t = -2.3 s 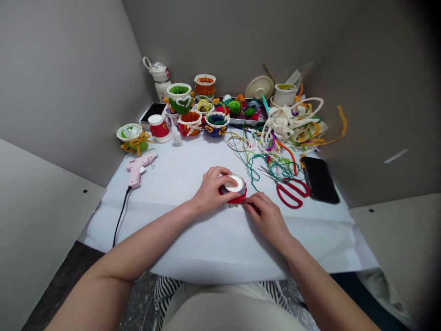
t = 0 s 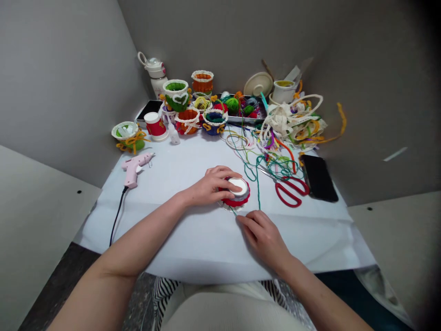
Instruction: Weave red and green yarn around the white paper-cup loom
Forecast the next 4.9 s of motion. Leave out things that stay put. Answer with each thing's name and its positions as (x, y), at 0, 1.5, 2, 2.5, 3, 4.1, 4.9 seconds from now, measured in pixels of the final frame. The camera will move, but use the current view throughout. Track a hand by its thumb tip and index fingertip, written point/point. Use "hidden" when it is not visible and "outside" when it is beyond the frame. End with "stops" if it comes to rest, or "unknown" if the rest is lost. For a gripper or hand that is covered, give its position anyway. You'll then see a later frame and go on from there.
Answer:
green yarn strand: (258, 193) (262, 194) (259, 183) (259, 181) (261, 188) (262, 181) (263, 195)
left hand: (234, 196)/(241, 193) (235, 196)/(242, 193) (234, 195)/(241, 192) (241, 198)/(242, 189) (234, 197)/(241, 194) (245, 201)/(240, 190) (234, 198)/(239, 195)
right hand: (245, 223)/(236, 221) (251, 221)/(241, 212) (253, 202)/(247, 201) (251, 201)/(246, 202) (251, 217)/(241, 214) (252, 202)/(247, 204) (244, 225)/(237, 223)

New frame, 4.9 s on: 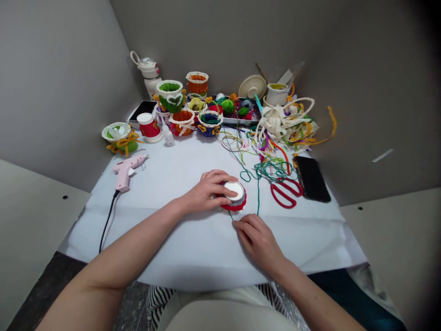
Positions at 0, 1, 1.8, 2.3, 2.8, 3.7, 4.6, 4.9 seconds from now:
green yarn strand: (258, 197) (259, 196) (258, 184) (259, 193) (260, 196) (257, 198) (260, 192) (260, 188)
left hand: (230, 201)/(235, 198) (229, 199)/(237, 199) (235, 209)/(236, 197) (231, 203)/(238, 198) (230, 202)/(239, 197) (232, 198)/(238, 197) (230, 205)/(238, 197) (234, 208)/(239, 196)
right hand: (240, 228)/(233, 226) (244, 225)/(236, 222) (247, 205)/(243, 207) (247, 222)/(239, 220) (246, 223)/(239, 220) (245, 224)/(237, 220) (248, 213)/(244, 212) (248, 207)/(244, 207)

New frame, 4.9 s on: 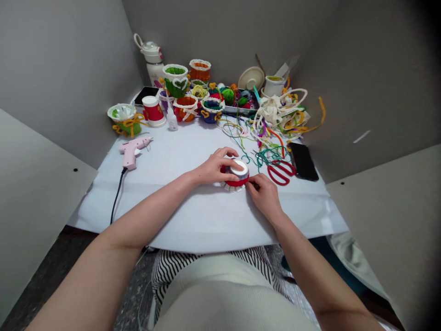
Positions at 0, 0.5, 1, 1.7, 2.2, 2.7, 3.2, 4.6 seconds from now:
green yarn strand: (260, 165) (261, 169) (262, 173) (261, 165) (263, 173) (263, 176) (263, 175) (264, 167)
left hand: (238, 180)/(241, 171) (235, 174)/(241, 171) (235, 175)/(243, 174) (245, 185)/(243, 170) (238, 176)/(244, 173) (237, 175)/(243, 172) (238, 175)/(243, 173) (242, 174)/(247, 164)
right hand: (248, 183)/(244, 183) (250, 189)/(243, 189) (250, 195)/(242, 194) (250, 183)/(248, 185) (249, 196)/(240, 196) (248, 197)/(242, 194) (247, 196)/(240, 193) (253, 182)/(249, 183)

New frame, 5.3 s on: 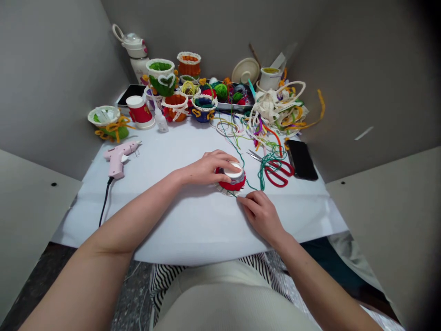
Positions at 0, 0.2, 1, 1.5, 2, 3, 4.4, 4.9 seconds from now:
paper-cup loom woven with red and green yarn: (232, 177) (232, 177) (233, 178) (233, 179) (236, 179) (235, 171) (226, 173) (224, 167)
green yarn strand: (261, 180) (261, 180) (263, 175) (257, 179) (257, 177) (266, 177) (251, 148) (250, 144)
left hand: (231, 180)/(241, 173) (230, 180)/(241, 174) (230, 179)/(241, 174) (230, 182)/(240, 177) (242, 183)/(241, 175) (232, 175)/(237, 173) (221, 149)/(231, 161) (220, 154)/(231, 163)
right hand: (245, 203)/(236, 201) (245, 201)/(238, 199) (251, 192)/(247, 193) (252, 191)/(250, 194) (250, 189)/(247, 191) (252, 195)/(241, 193) (258, 149)/(251, 148) (257, 144)/(251, 145)

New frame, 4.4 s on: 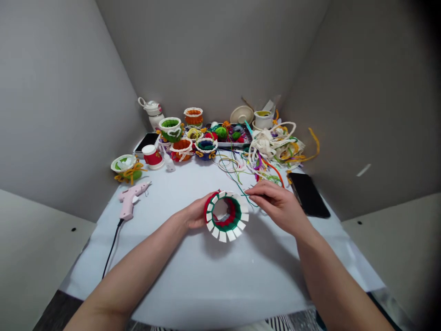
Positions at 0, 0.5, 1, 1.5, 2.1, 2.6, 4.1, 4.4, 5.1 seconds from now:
paper-cup loom woven with red and green yarn: (225, 215) (225, 208) (226, 208) (224, 207) (227, 208) (226, 206) (232, 204) (234, 204) (232, 195)
green yarn strand: (245, 195) (245, 188) (246, 191) (260, 201) (263, 199) (264, 199) (263, 201) (262, 202) (258, 198)
left hand: (220, 192)/(230, 203) (220, 195)/(231, 203) (222, 194)/(232, 202) (220, 196)/(232, 203) (218, 193)/(234, 201) (219, 193)/(232, 198) (219, 201)/(226, 190) (220, 203)/(228, 192) (220, 198)/(227, 188)
right hand: (252, 196)/(246, 194) (252, 189)/(247, 189) (254, 193)/(248, 194) (247, 199)/(243, 203) (253, 199)/(250, 200) (252, 198)/(248, 200) (250, 197)/(249, 205) (249, 196)/(248, 204) (260, 187)/(253, 188)

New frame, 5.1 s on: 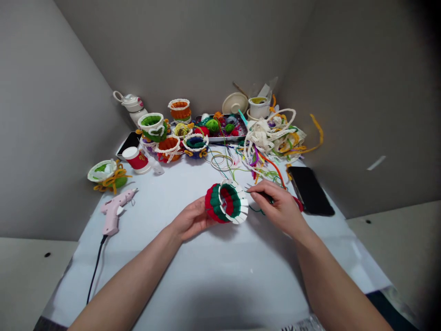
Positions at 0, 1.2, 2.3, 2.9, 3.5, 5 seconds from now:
paper-cup loom woven with red and green yarn: (225, 202) (225, 203) (226, 207) (226, 208) (226, 209) (231, 214)
green yarn strand: (254, 206) (254, 207) (235, 180) (237, 181) (250, 206) (255, 204)
left hand: (211, 207)/(219, 194) (210, 207)/(217, 193) (205, 197)/(211, 187) (231, 191)/(227, 189) (229, 192)/(227, 194) (238, 196)/(235, 199)
right hand: (255, 193)/(248, 194) (254, 198)/(250, 200) (242, 200)/(237, 204) (241, 200)/(237, 204) (247, 195)/(241, 195) (247, 191)/(246, 195)

